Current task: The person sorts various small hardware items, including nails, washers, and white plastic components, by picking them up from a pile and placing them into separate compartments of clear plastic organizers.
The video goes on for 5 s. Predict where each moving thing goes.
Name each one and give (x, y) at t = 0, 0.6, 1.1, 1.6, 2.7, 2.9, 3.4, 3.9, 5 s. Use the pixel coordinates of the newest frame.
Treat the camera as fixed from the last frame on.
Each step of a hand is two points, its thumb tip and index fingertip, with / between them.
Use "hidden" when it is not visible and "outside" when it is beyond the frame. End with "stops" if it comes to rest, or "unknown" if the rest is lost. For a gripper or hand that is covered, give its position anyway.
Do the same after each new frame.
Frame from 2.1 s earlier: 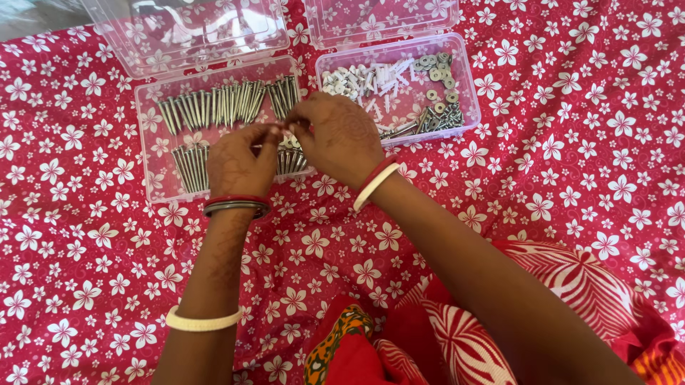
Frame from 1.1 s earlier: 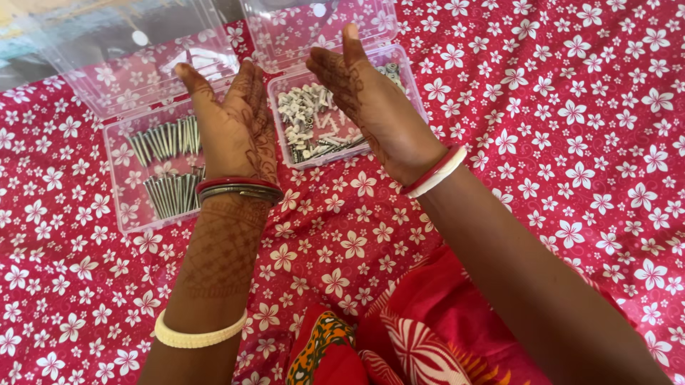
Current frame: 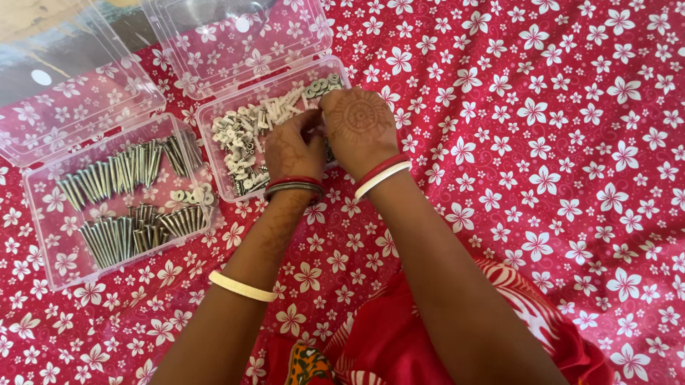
small metal washer: hidden hidden hidden (296, 102) (207, 167) (188, 187) (196, 198) hidden hidden
left hand: (318, 126)/(317, 108) (321, 129)/(324, 115) (320, 128)/(318, 114) (289, 107)/(288, 102) (200, 175)/(202, 167) (181, 194)/(180, 187) (190, 201)/(188, 196) (148, 176)/(162, 171) (167, 101)/(218, 78)
right hand: (331, 116)/(336, 110) (333, 120)/(342, 116) (329, 117)/(334, 110) (303, 99)/(302, 94) (217, 171)/(213, 155) (193, 188)/(192, 177) (200, 196)/(196, 192) (178, 195)/(167, 168) (275, 73)/(261, 87)

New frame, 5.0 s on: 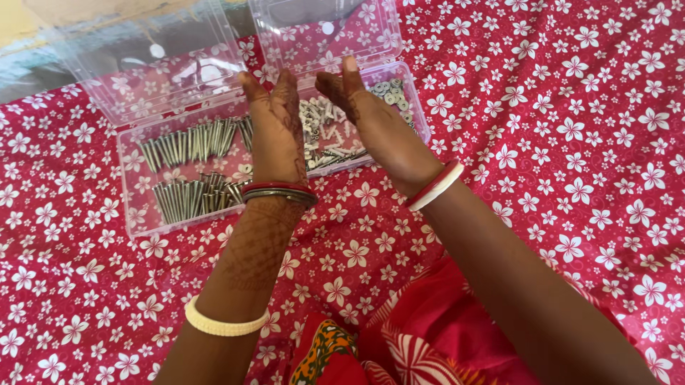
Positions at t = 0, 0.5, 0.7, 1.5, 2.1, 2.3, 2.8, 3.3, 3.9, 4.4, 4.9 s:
small metal washer: hidden hidden hidden hidden (353, 106) (338, 106) (305, 129) (253, 173) (249, 183) hidden hidden
left hand: (240, 85)/(279, 69) (318, 83)/(356, 89) (340, 94)/(365, 107) (366, 102)/(374, 122) (346, 106)/(346, 102) (329, 107)/(329, 103) (296, 129)/(297, 121) (247, 173)/(242, 167) (249, 184)/(245, 177) (129, 162)/(180, 137) (134, 127)/(217, 100)
right hand: (351, 67)/(323, 79) (380, 107)/(371, 101) (387, 114)/(392, 106) (389, 111)/(389, 110) (358, 102)/(358, 97) (347, 104)/(346, 98) (313, 129)/(307, 122) (255, 174)/(258, 164) (249, 184)/(252, 174) (241, 126)/(225, 128) (282, 87)/(231, 93)

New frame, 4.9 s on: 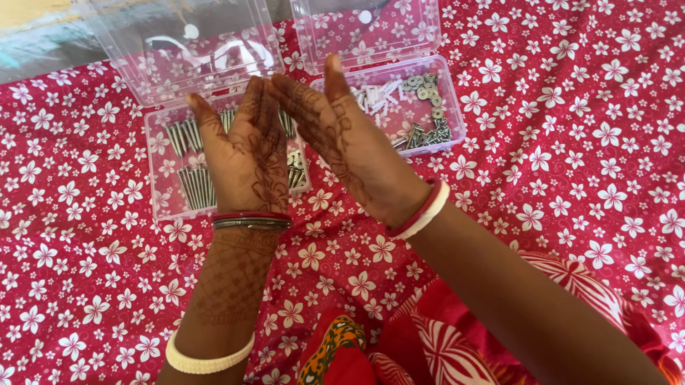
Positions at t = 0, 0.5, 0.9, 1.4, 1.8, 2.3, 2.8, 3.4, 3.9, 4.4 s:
small metal washer: hidden hidden hidden hidden hidden hidden hidden hidden (397, 96) (373, 94)
left hand: (184, 101)/(260, 81) (272, 70)/(334, 62) (347, 75)/(379, 82) (400, 89)/(403, 98) (398, 92)/(399, 98) (393, 96)/(394, 105) (394, 107)/(392, 121) (397, 104)/(397, 111) (391, 97)/(390, 86) (365, 99)/(364, 92)
right hand: (343, 66)/(279, 73) (480, 24)/(397, 40) (478, 42)/(413, 56) (416, 107)/(418, 91) (412, 107)/(418, 108) (402, 105)/(412, 110) (410, 114)/(413, 114) (406, 108)/(416, 110) (397, 96)/(405, 87) (380, 100)/(379, 94)

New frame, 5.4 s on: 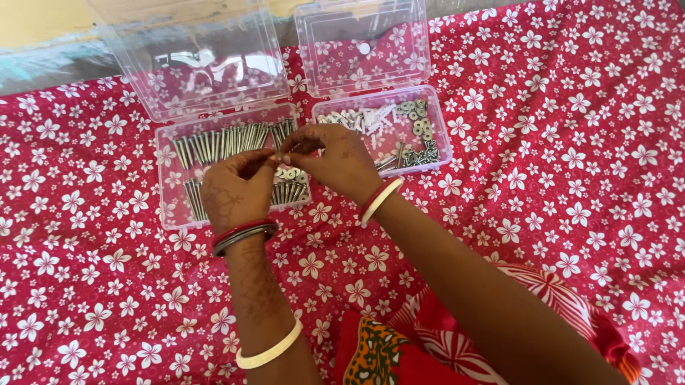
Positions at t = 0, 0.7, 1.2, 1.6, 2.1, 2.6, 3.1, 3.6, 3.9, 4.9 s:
small metal washer: (281, 157) (269, 170) hidden hidden hidden hidden hidden hidden hidden hidden
left hand: (275, 159)/(268, 154) (263, 176)/(264, 169) (263, 177)/(264, 170) (271, 197)/(271, 199) (262, 195)/(264, 196) (269, 191)/(269, 188) (263, 173)/(266, 169) (260, 159)/(256, 156) (216, 115)/(238, 104) (391, 82)/(393, 75)
right hand: (285, 159)/(285, 147) (271, 169)/(274, 167) (275, 173)/(271, 172) (273, 181)/(283, 179) (272, 183)/(279, 184) (278, 188)/(284, 184) (271, 164)/(276, 165) (260, 156)/(260, 146) (309, 102)/(297, 97) (481, 76)/(439, 87)

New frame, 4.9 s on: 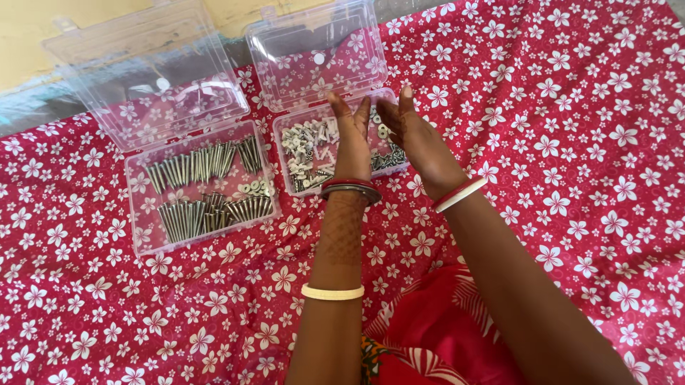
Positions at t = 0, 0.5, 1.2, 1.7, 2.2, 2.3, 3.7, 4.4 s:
left hand: (328, 104)/(338, 93) (352, 112)/(371, 120) (356, 109)/(371, 119) (362, 136)/(366, 134) (329, 159)/(325, 150) (316, 169)/(310, 164) (244, 181)/(238, 182) (198, 176)/(263, 148)
right hand: (411, 92)/(381, 102) (385, 129)/(382, 122) (387, 126)/(389, 126) (374, 142)/(369, 130) (337, 153)/(336, 142) (330, 152)/(327, 143) (259, 184)/(263, 177) (375, 124)/(341, 125)

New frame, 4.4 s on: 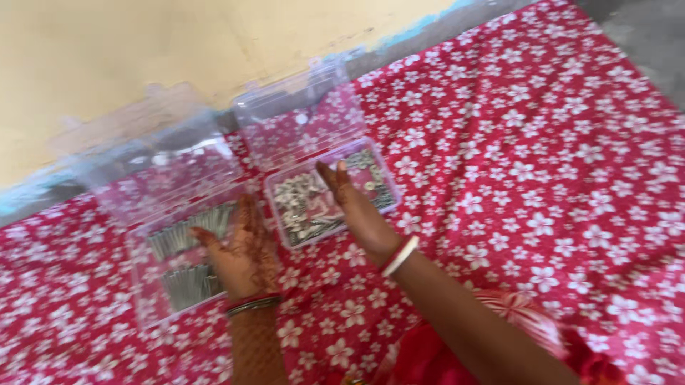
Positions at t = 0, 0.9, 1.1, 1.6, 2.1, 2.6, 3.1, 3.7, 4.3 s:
small metal washer: hidden hidden hidden hidden hidden (317, 183) (255, 205) (251, 221) hidden
left hand: (188, 232)/(251, 194) (321, 161)/(342, 157) (340, 149)/(357, 162) (361, 157)/(363, 167) (358, 161)/(358, 167) (310, 182)/(307, 177) (243, 206)/(241, 204) (246, 226)/(240, 221) (249, 231)/(244, 226)
right hand: (344, 168)/(320, 166) (359, 170)/(352, 164) (370, 168)/(374, 171) (371, 164)/(380, 169) (368, 169)/(375, 167) (322, 182)/(320, 171) (260, 201)/(257, 191) (252, 221)/(250, 213) (256, 218)/(255, 215)

